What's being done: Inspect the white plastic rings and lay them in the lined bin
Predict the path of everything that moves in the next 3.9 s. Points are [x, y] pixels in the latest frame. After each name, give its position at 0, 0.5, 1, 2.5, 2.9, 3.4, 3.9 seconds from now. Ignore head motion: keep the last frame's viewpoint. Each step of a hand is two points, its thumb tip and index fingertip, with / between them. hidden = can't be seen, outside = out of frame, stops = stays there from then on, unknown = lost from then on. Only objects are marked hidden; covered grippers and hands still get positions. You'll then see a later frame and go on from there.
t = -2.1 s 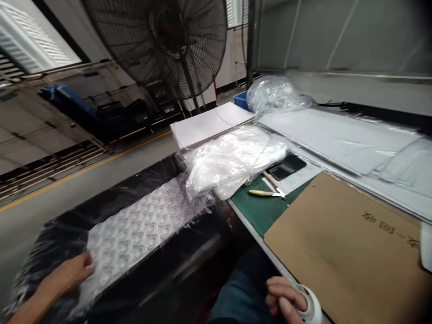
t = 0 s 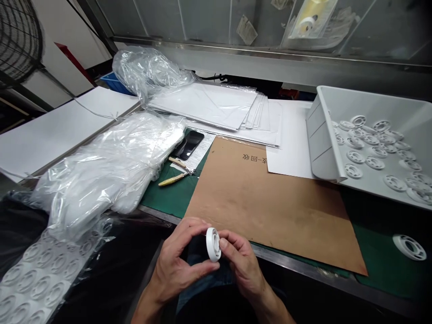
white plastic ring: [213, 244] [211, 241] [202, 237] [205, 247] [205, 248] [205, 250] [202, 254]
left hand: [219, 261]/[213, 232] [216, 261]/[209, 230] [204, 249]/[204, 236] [204, 256]/[203, 231] [210, 261]/[207, 235] [211, 266]/[208, 238] [207, 266]/[206, 237]
right hand: [220, 239]/[209, 244] [219, 239]/[208, 249] [218, 244]/[209, 244] [211, 262]/[208, 253] [208, 269]/[207, 256] [206, 270]/[204, 262] [202, 276]/[200, 266]

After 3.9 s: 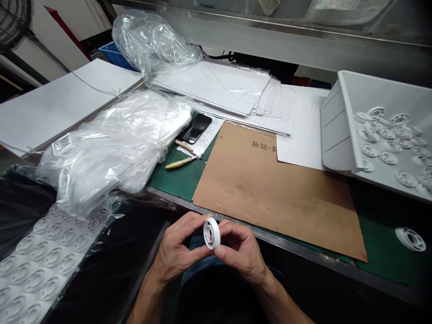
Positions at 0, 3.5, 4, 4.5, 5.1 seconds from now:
left hand: [216, 244]/[216, 218] outside unknown

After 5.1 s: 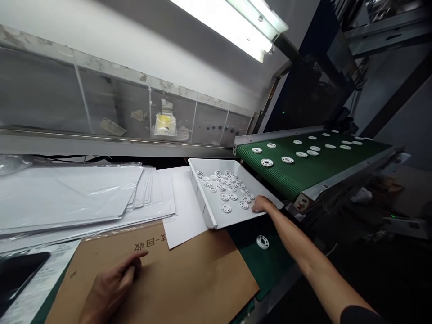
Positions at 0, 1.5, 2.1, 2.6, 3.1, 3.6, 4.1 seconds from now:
stack of white plastic rings: hidden [230, 188] [225, 206] [215, 183] [210, 182] [204, 275] outside
left hand: [132, 264]/[144, 256] [131, 262]/[144, 253] [132, 260]/[144, 252] [130, 264]/[142, 254] [129, 264]/[144, 253] [164, 290]/[166, 263] outside
right hand: [252, 203]/[254, 201] [227, 195]/[230, 193] [225, 209]/[228, 207] [213, 189]/[216, 186] [208, 182]/[211, 181] [190, 301]/[193, 281] outside

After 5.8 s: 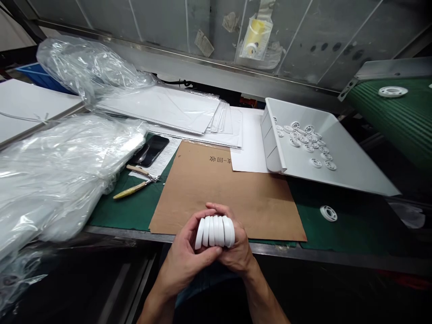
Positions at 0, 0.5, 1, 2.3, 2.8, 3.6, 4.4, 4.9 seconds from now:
stack of white plastic rings: [215, 231] [214, 231] [214, 231] [209, 231] [209, 233] [211, 238] [211, 235] [247, 220]
left hand: [223, 245]/[215, 214] [229, 244]/[214, 210] [227, 243]/[210, 205] [215, 239]/[198, 202] [205, 238]/[196, 203] [202, 228]/[204, 211] [211, 244]/[210, 216] [216, 227]/[214, 209]
right hand: [197, 261]/[203, 224] [199, 251]/[212, 206] [200, 246]/[213, 204] [197, 243]/[202, 214] [195, 250]/[202, 211] [196, 252]/[203, 221] [200, 253]/[202, 222] [232, 229]/[235, 212]

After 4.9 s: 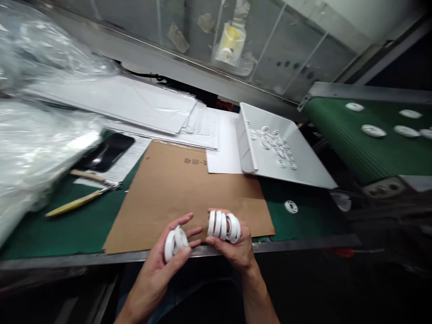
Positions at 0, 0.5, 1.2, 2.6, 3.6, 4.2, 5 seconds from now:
stack of white plastic rings: [223, 226] [286, 211] [194, 245] [204, 244] [193, 246] [193, 248] [196, 232]
left hand: [190, 239]/[189, 218] [193, 226]/[189, 215] [175, 238]/[189, 218] [161, 277]/[168, 236] [172, 270]/[165, 236] [159, 254]/[167, 244] [170, 265]/[169, 255]
right hand: [207, 238]/[211, 218] [270, 208]/[280, 200] [165, 282]/[179, 240] [179, 264]/[182, 249] [176, 264]/[174, 248] [174, 266]/[173, 256] [164, 256]/[178, 243]

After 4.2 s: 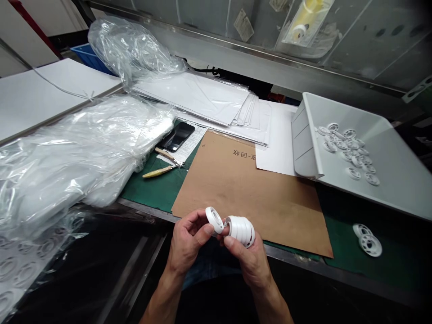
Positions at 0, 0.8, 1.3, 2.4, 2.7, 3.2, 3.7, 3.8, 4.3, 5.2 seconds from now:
stack of white plastic rings: [240, 230] [245, 217] [258, 212] [249, 211] [240, 227] [307, 216] [317, 222] [276, 226] [242, 232] [249, 230]
white plastic ring: [215, 220] [219, 228] [221, 237] [224, 242] [213, 234] [275, 207] [346, 225] stops
left hand: [215, 224]/[217, 219] [218, 237]/[217, 229] [221, 245]/[220, 237] [226, 249]/[221, 241] [218, 241]/[216, 232] [217, 229]/[214, 202] unknown
right hand: [224, 239]/[221, 231] [218, 228]/[227, 222] [234, 209]/[241, 206] [227, 211]/[232, 206] [223, 235]/[222, 230] [284, 210]/[286, 208] [303, 219]/[299, 213] [262, 233]/[257, 217] [224, 247]/[222, 235] [231, 232]/[228, 231]

